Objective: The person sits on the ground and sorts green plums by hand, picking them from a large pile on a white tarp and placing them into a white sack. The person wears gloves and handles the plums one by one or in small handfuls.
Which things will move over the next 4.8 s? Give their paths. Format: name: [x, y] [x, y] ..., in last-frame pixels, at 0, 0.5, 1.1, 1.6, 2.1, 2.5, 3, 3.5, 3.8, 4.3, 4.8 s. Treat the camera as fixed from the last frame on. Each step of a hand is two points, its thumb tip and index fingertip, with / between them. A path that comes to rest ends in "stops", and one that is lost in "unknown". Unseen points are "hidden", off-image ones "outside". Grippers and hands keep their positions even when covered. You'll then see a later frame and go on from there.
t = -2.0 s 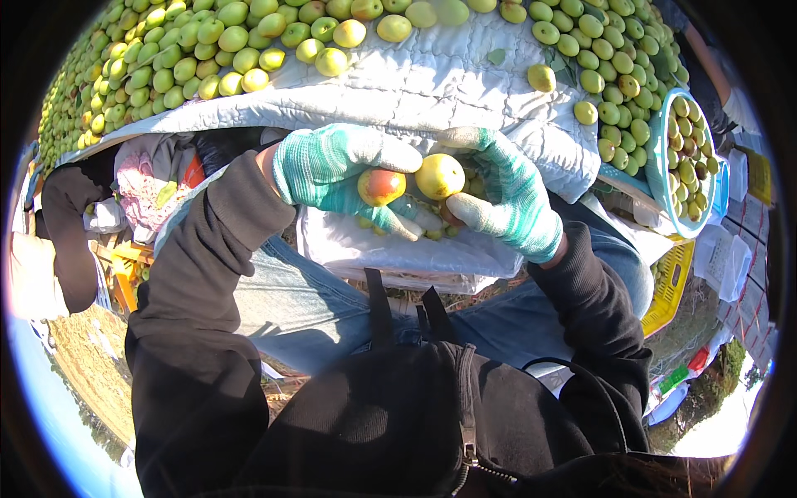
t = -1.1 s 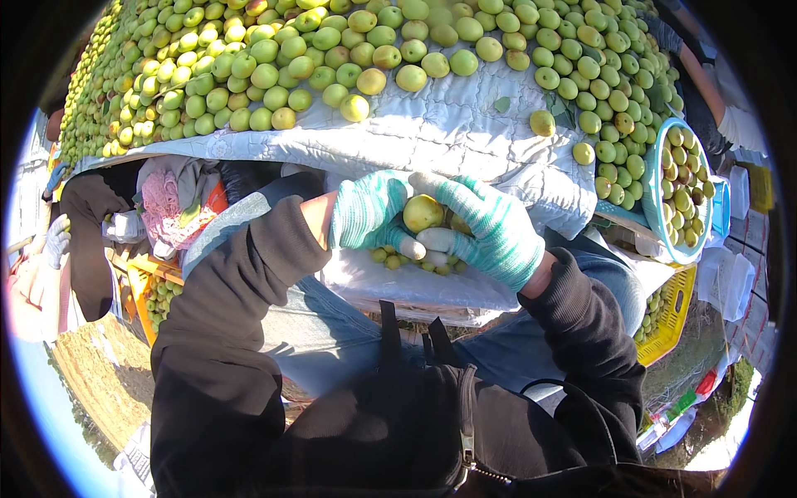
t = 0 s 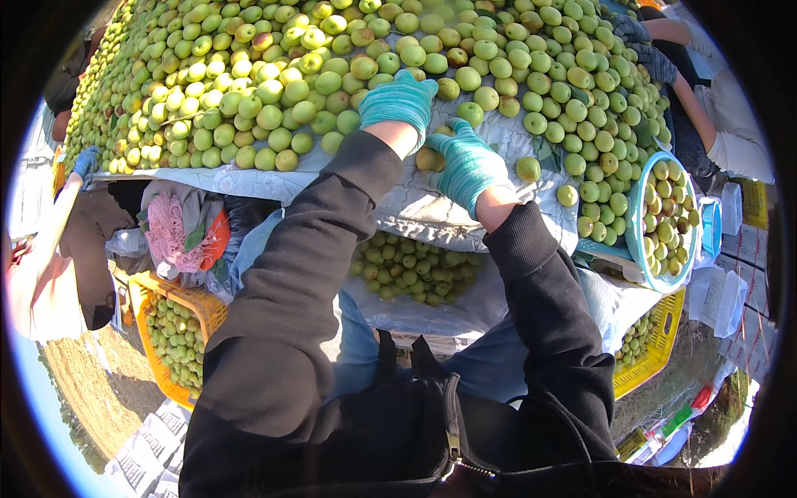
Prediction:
handful of green plums: hidden [407, 222] [422, 235] [420, 237] hidden hidden hidden hidden hidden hidden hidden
handful of green plums: [430, 158] [475, 238] [464, 261] [457, 267] hidden hidden hidden hidden hidden hidden hidden
thin leafy twig: [177, 120] [177, 120] [177, 120] [177, 120] [177, 120] [197, 93] [225, 62] [188, 235] hidden hidden hidden
handful of green plums: hidden hidden hidden hidden hidden hidden hidden hidden [436, 117] [454, 115] [460, 211]
left hand: [416, 109]/[432, 86] [422, 223]/[440, 199] [415, 218]/[434, 223] [415, 246]/[434, 237] [261, 90]/[237, 86] [395, 43]/[379, 30] [226, 75]/[215, 73] [182, 249]/[182, 240] [335, 149]/[331, 111] [451, 154]/[449, 87] [454, 269]/[453, 159]
right hand: [436, 177]/[430, 142] [495, 204]/[451, 203] [480, 226]/[445, 232] [469, 235]/[439, 237] [463, 233]/[461, 235] [485, 209]/[481, 225] [481, 185]/[475, 211] [468, 210]/[476, 198] [478, 148]/[488, 118] [456, 155]/[468, 95] [466, 259]/[472, 181]

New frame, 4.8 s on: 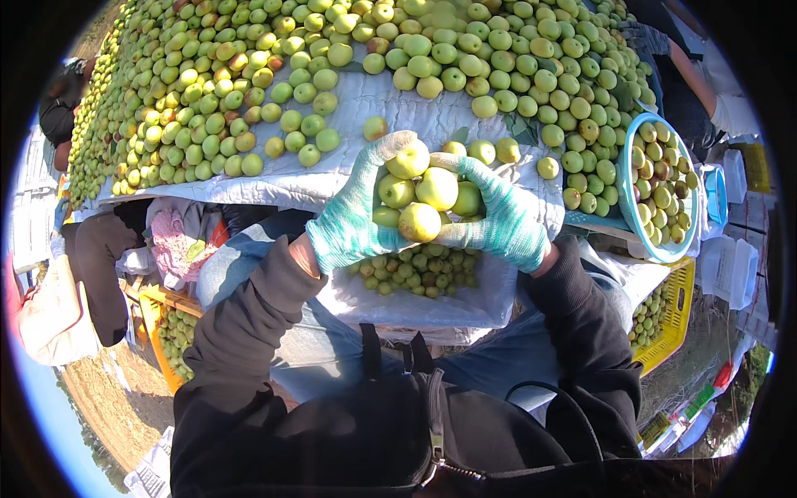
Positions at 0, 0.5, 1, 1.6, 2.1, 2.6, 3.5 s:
handful of green plums: [423, 190] [420, 231] hidden hidden hidden hidden hidden
single green plum: hidden hidden hidden [449, 277] [647, 292] hidden hidden
handful of green and blushed plums: [481, 152] [481, 152] [481, 152] [481, 152] [481, 152] [477, 155] [440, 248]
left hand: [428, 250]/[410, 141] [424, 259]/[424, 192] [366, 246]/[372, 227] [374, 151]/[375, 129] [420, 142]/[416, 118] [465, 187]/[467, 157] [431, 261]/[448, 219]
right hand: [437, 238]/[436, 161] [434, 250]/[429, 224] [442, 284]/[440, 270] [446, 288]/[438, 269] [635, 281]/[639, 277] [512, 161]/[500, 129] [471, 262]/[471, 224]

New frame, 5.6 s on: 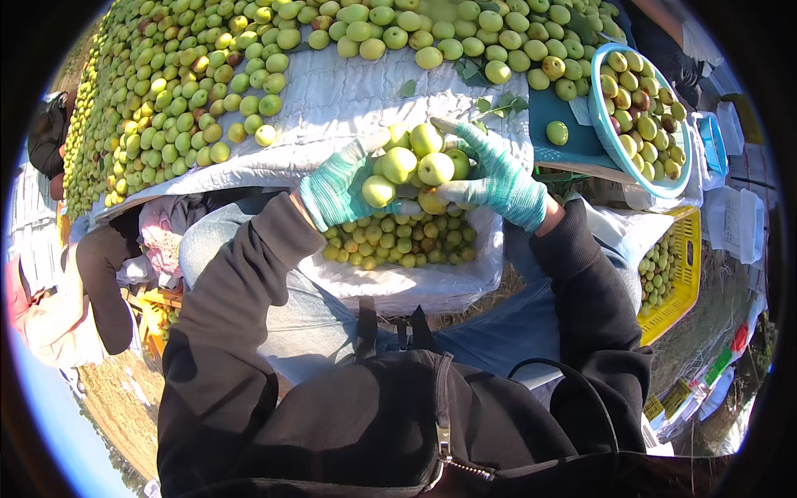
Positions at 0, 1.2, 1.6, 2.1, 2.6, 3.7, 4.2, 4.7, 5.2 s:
small white sachet: [580, 112] hidden [557, 92] [599, 40] [590, 19] [417, 242] [438, 203] [414, 201] hidden
small white sachet: hidden hidden hidden hidden hidden [355, 230] [357, 214] [343, 220] hidden
left hand: [385, 129]/[416, 134] [595, 41]/[595, 34] outside [291, 207]/[294, 202] [320, 205]/[324, 204] [360, 227]/[361, 209] [361, 216]/[357, 214] [296, 48]/[303, 28] [405, 28]/outside
right hand: [444, 195]/[440, 127] [567, 128]/[569, 132] [554, 119]/[554, 119] [607, 44]/[613, 38] [601, 30]/[600, 26] [422, 241]/[420, 235] [444, 211]/[451, 208] [533, 37]/[533, 18] [415, 21]/outside

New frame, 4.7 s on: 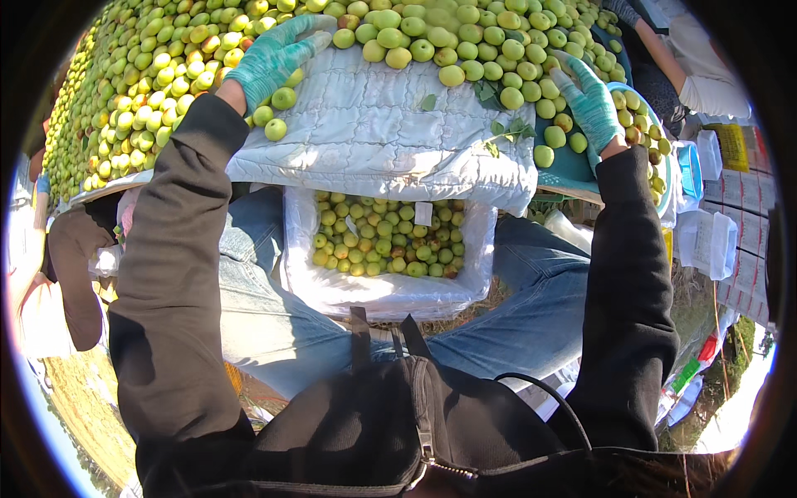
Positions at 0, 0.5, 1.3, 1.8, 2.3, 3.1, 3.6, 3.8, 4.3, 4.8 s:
handful of green plums: hidden hidden [352, 95] [365, 105] [364, 201] hidden hidden hidden hidden hidden
handful of green plums: hidden hidden [501, 92] [470, 109] [445, 189] [450, 198] [537, 195] hidden hidden hidden
handful of green and blushed plums: hidden hidden hidden hidden hidden hidden [412, 133] [424, 117] [433, 142] [423, 144]
left hand: [329, 43]/[335, 24] [428, 41]/[430, 13] [359, 127]/[374, 97] [364, 74]/[385, 83] [373, 175]/[395, 170] [416, 222]/[410, 174] [419, 151]/[420, 115] [413, 155]/[437, 122] [435, 163]/[438, 131] [428, 174]/[434, 144]
right hand: [551, 72]/[552, 53] [440, 36]/outside [488, 92]/[492, 71] [491, 76]/[449, 85] [432, 223]/[436, 154] [435, 201]/[418, 188] [543, 164]/[524, 166] [679, 239]/[682, 237] [600, 203]/[599, 194] [447, 139]/[451, 107]

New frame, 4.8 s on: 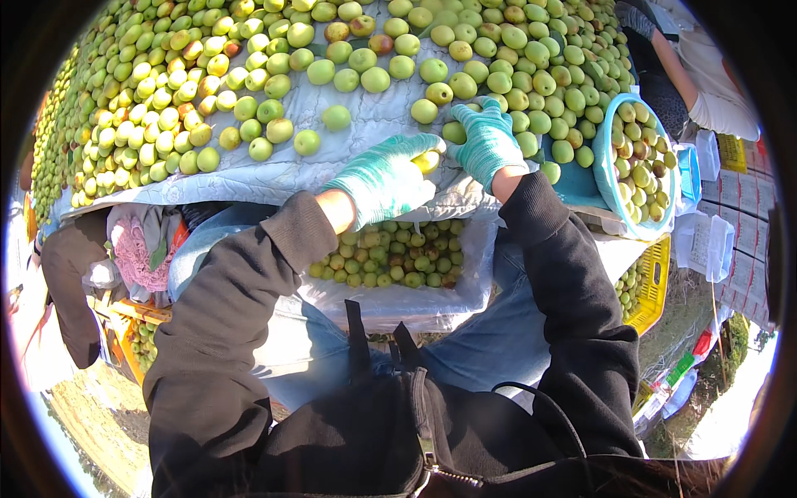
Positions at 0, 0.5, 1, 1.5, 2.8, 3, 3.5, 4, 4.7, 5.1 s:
handful of green and blushed plums: [425, 161] [351, 192] [363, 251] [374, 254] hidden hidden hidden hidden hidden hidden
handful of green plums: [461, 127] [449, 227] [393, 221] [418, 227] hidden hidden hidden hidden hidden hidden
handful of green and blushed plums: hidden hidden hidden hidden hidden hidden [360, 36] [377, 95] [401, 259] hidden
left hand: [430, 195]/[436, 159] [333, 141]/[390, 158] [383, 285]/[408, 240] [371, 290]/[395, 221] [356, 91]/[328, 56] [378, 85]/[368, 66] [338, 46]/[346, 28] [365, 84]/[360, 75] [359, 232]/[356, 200] [328, 137]/[338, 117]
right hand: [448, 151]/[454, 117] [453, 242]/[429, 208] [387, 246]/[374, 202] [416, 245]/[403, 201] [612, 297]/[613, 301] [625, 236]/[624, 239] [366, 51]/[355, 18] [394, 86]/[385, 78] [411, 221]/[411, 208] [344, 96]/[342, 70]

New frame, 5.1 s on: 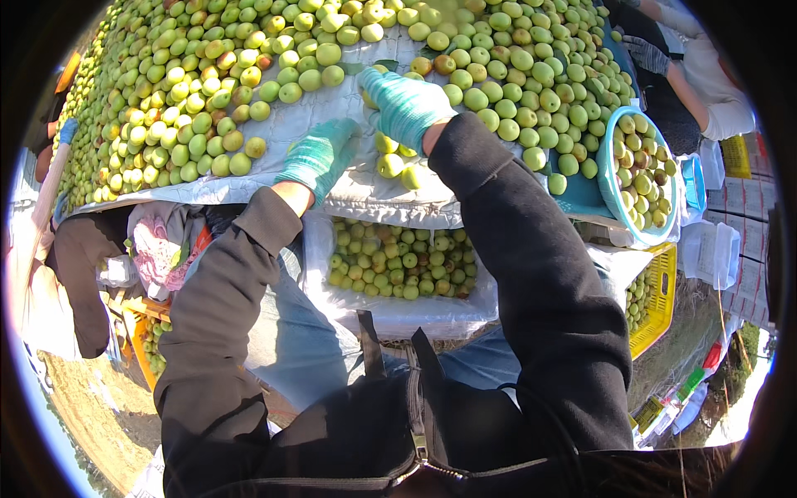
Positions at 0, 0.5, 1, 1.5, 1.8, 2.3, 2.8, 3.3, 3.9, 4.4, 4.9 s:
handful of green plums: hidden [396, 156] [396, 157] [392, 169] [422, 196] hidden hidden hidden hidden hidden hidden
handful of green plums: hidden hidden [443, 134] [434, 170] [429, 222] [447, 214] hidden hidden hidden hidden hidden
single green plum: hidden [298, 152] [298, 152] [298, 152] [298, 152] [299, 154] [390, 176] [399, 242] hidden hidden hidden
handful of green plums: hidden hidden hidden hidden hidden hidden hidden hidden hidden [474, 139] [482, 195]
red-blushed plum: hidden [378, 74] [378, 74] [378, 74] [378, 74] [378, 74] [378, 74] [378, 74] [378, 74] [407, 65] [414, 72]
left hand: [354, 150]/[363, 131] [391, 186]/[395, 134] [392, 181]/[389, 120] [400, 193]/[399, 140] [425, 245]/[437, 171] [313, 162]/[323, 135] [393, 184]/[399, 165] [416, 223]/[415, 187] [413, 116]/[421, 94] [416, 72]/[406, 49] [414, 84]/[416, 59]
right hand: [370, 112]/[369, 88] [662, 306]/[671, 312] [473, 158]/[462, 124] [427, 195]/[423, 158] [432, 224]/[435, 162] [441, 226]/[434, 180] [484, 140]/[489, 129] [456, 219]/[454, 199] [438, 126]/[443, 99] [459, 148]/[463, 120] [497, 172]/[464, 163]

